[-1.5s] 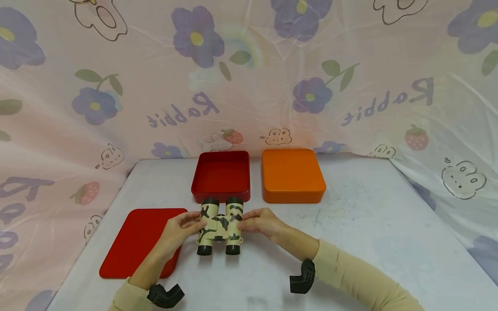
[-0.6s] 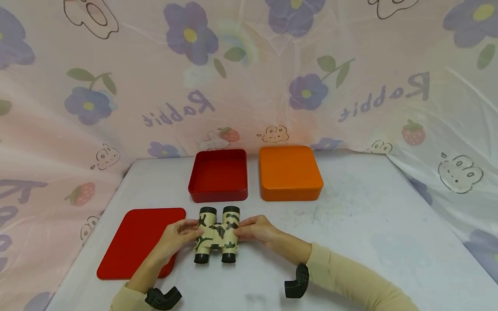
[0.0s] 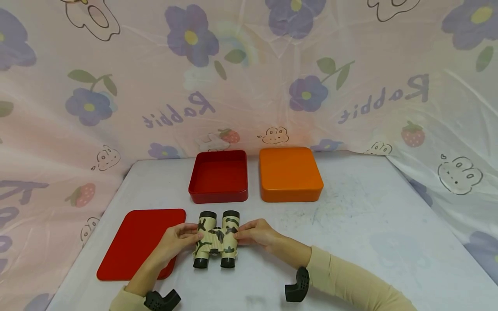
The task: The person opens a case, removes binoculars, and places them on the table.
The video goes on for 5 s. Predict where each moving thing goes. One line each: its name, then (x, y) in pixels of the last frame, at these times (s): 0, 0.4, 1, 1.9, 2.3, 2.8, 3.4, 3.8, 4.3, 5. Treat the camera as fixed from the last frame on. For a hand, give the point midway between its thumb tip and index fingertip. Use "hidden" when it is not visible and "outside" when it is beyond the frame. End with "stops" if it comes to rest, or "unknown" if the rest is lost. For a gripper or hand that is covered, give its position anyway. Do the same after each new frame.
left hand: (201, 233) (202, 234) (202, 234) (197, 223) (203, 213) (224, 203) (253, 193) (269, 184) (277, 174) (266, 172)
right hand: (237, 236) (237, 237) (236, 238) (243, 232) (247, 224) (259, 204) (287, 186) (312, 174) (327, 172) (328, 174)

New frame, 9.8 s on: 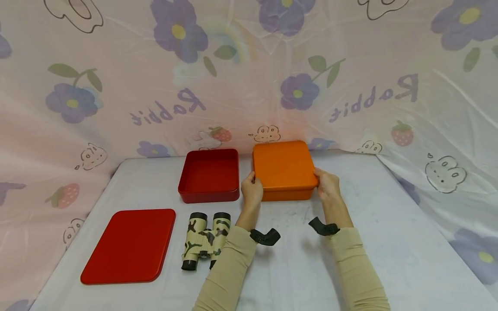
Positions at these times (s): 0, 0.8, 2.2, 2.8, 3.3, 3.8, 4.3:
orange square lid: (284, 164) (285, 161) (291, 166) (300, 171) (307, 176) (311, 178) (318, 180)
left hand: (257, 175) (258, 169) (261, 167) (269, 172) (275, 177) (279, 180) (287, 183)
right hand: (318, 169) (320, 167) (327, 169) (335, 174) (341, 179) (347, 181) (354, 184)

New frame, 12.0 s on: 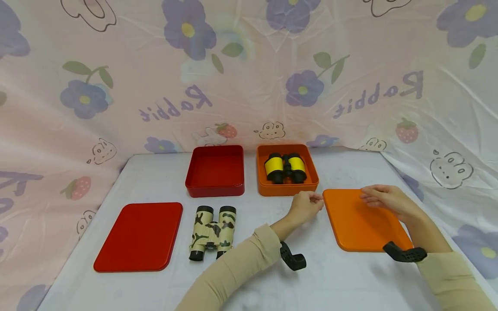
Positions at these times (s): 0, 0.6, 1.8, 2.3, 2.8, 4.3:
left hand: (327, 202) (314, 184) (276, 158) (272, 159) stops
right hand: (366, 191) (335, 176) (305, 159) stops

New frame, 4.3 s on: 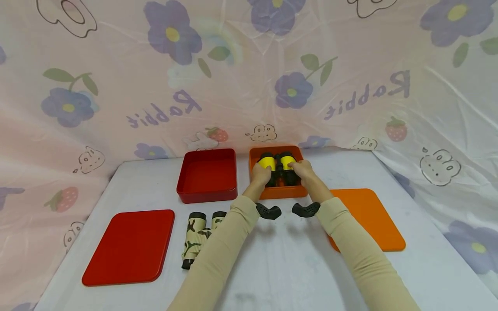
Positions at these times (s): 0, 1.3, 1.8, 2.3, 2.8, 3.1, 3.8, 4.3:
yellow and black binoculars: (278, 168) (279, 162) (281, 162) (280, 164) (280, 173) (282, 180) (285, 196) (285, 206)
left hand: (266, 164) (264, 159) (265, 160) (265, 163) (265, 171) (265, 178) (267, 195) (268, 205)
right hand: (296, 164) (301, 157) (302, 156) (306, 157) (307, 166) (307, 173) (309, 189) (308, 203)

